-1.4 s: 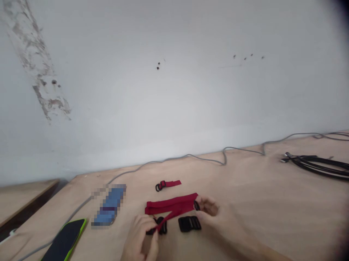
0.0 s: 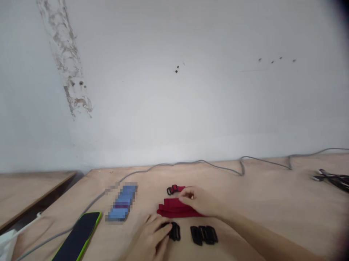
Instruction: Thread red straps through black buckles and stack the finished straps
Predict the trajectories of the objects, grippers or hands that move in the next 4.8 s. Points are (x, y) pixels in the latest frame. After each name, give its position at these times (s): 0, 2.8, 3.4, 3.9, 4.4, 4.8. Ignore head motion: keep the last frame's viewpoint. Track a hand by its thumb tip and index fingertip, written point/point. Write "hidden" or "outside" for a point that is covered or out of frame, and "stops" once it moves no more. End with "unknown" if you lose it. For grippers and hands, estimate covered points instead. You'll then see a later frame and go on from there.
red webbing strap: (180, 189) (201, 244) (207, 252) (210, 210) (177, 209) (184, 208)
black slider buckle: (175, 188) (212, 237) (211, 236) (209, 250) stops
black D-ring buckle: (170, 191) (177, 258) (174, 247) (170, 246) (167, 245) (164, 244)
left hand: (165, 235)/(177, 227) (178, 246)/(181, 257) (179, 245)/(184, 245) unknown
right hand: (180, 198)/(180, 204) (212, 247)/(206, 230) outside/(204, 237) (210, 195)/(203, 198) (182, 207)/(179, 199) (201, 214)/(192, 200)

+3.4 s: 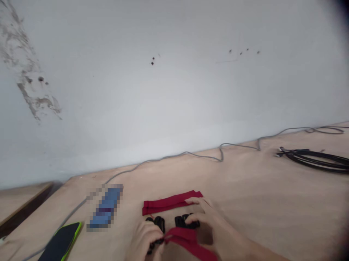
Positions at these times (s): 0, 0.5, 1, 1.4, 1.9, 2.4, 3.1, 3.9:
red webbing strap: (188, 240) (189, 200) (162, 205) (169, 202) (174, 200) stops
black slider buckle: (193, 224) (191, 238) stops
black D-ring buckle: (156, 244) (153, 243) (150, 243) stops
right hand: (193, 248)/(186, 226) (188, 186)/(183, 190) (167, 202)/(163, 194) (184, 205)/(176, 193) (194, 207)/(187, 179) (194, 209)/(187, 180) (191, 198)/(188, 177) (193, 195)/(193, 193)

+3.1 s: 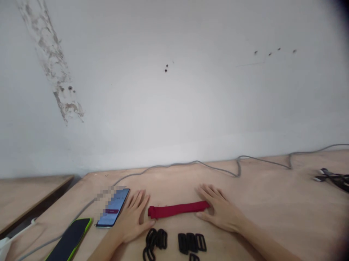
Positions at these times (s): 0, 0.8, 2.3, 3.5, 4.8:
red webbing strap: (178, 210) (178, 210) (169, 216) (173, 225) (180, 242)
stack of red straps: (178, 210) (177, 211) (168, 213) stops
black slider buckle: hidden hidden (178, 217) (172, 233) (174, 228)
left hand: (154, 222)/(150, 195) (151, 212)/(154, 204) (167, 224)/(169, 213) (174, 242)/(172, 233) (173, 241)/(174, 236)
right hand: (198, 213)/(197, 189) (200, 211)/(201, 208) (176, 224)/(175, 210) (174, 229)/(177, 233) outside/(183, 233)

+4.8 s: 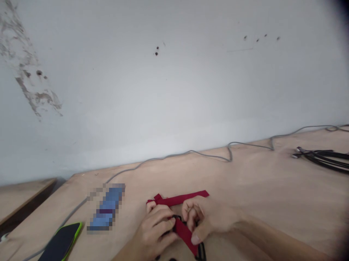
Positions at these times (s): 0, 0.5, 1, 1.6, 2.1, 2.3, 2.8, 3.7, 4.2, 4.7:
red webbing strap: (184, 233) (178, 220) (177, 220) (172, 223) (196, 210) (193, 210) (179, 215) (173, 221) (168, 213) (180, 223)
black slider buckle: (177, 220) (177, 230) (172, 220) (173, 223) (204, 208) (205, 207) hidden hidden (185, 210) (173, 210)
black D-ring buckle: hidden hidden hidden hidden hidden (164, 233) (161, 215) (166, 215) (151, 216) hidden
left hand: (177, 233)/(177, 228) (181, 242)/(175, 236) (176, 232)/(175, 224) (177, 230)/(175, 214) (150, 240)/(158, 224) (148, 242)/(156, 232) (163, 223)/(162, 206) (165, 220)/(164, 233) (151, 216)/(155, 224) (166, 218)/(160, 203)
right hand: (196, 254)/(186, 223) (179, 227)/(180, 226) (177, 220)/(174, 216) (179, 214)/(185, 217) (214, 195)/(221, 203) (203, 197)/(206, 201) (182, 219)/(178, 213) (171, 217)/(177, 225) (175, 203)/(174, 203) (175, 221)/(174, 205)

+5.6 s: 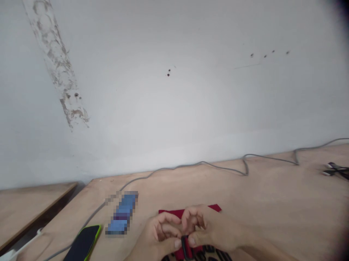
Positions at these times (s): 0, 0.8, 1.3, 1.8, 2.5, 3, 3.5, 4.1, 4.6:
red webbing strap: (184, 250) (177, 223) (181, 229) (178, 226) (172, 228) (180, 215) (183, 196) (187, 193) (187, 193)
stack of red straps: (179, 213) (179, 213) (179, 213) (179, 213) (179, 213) (179, 213) (179, 213) (188, 210) (189, 211)
black slider buckle: (185, 246) (172, 226) (176, 226) (175, 225) (177, 226) (171, 218) (175, 197) (178, 193) (178, 193)
black D-ring buckle: hidden (165, 240) hidden hidden (164, 241) (166, 216) (167, 200) (173, 195) (173, 195)
left hand: (184, 243)/(181, 229) (176, 231)/(179, 215) (178, 232)/(186, 222) (176, 228)/(184, 219) (175, 238)/(178, 214) (172, 228)/(174, 208) (169, 203)/(174, 197) (172, 218)/(173, 205) (165, 213)/(168, 206)
right hand: (188, 250)/(186, 233) (181, 212)/(192, 218) (185, 233)/(188, 229) (183, 226)/(193, 242) (175, 222)/(183, 233) (187, 221)/(188, 212) (188, 202)/(186, 198) (200, 211)/(195, 202) (209, 213)/(205, 206)

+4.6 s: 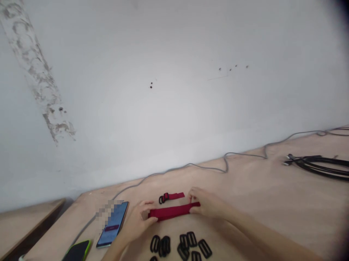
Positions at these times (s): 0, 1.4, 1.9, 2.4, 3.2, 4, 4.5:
red webbing strap: (173, 212) (163, 224) (165, 224) (166, 226) (169, 228) (175, 222) (186, 226)
black slider buckle: (184, 241) (190, 241) (179, 219) (175, 226) (174, 231) (169, 223) (199, 220)
left hand: (155, 218)/(158, 211) (167, 225)/(168, 217) (166, 229)/(173, 219) (171, 232)/(172, 219) (174, 238)/(172, 223) (162, 229)/(163, 215) (151, 238)/(157, 225)
right hand: (194, 212)/(190, 206) (188, 244)/(187, 235) (176, 212)/(177, 218) (173, 211)/(178, 217) (174, 229)/(175, 231) (183, 216)/(188, 222) (200, 211)/(197, 210)

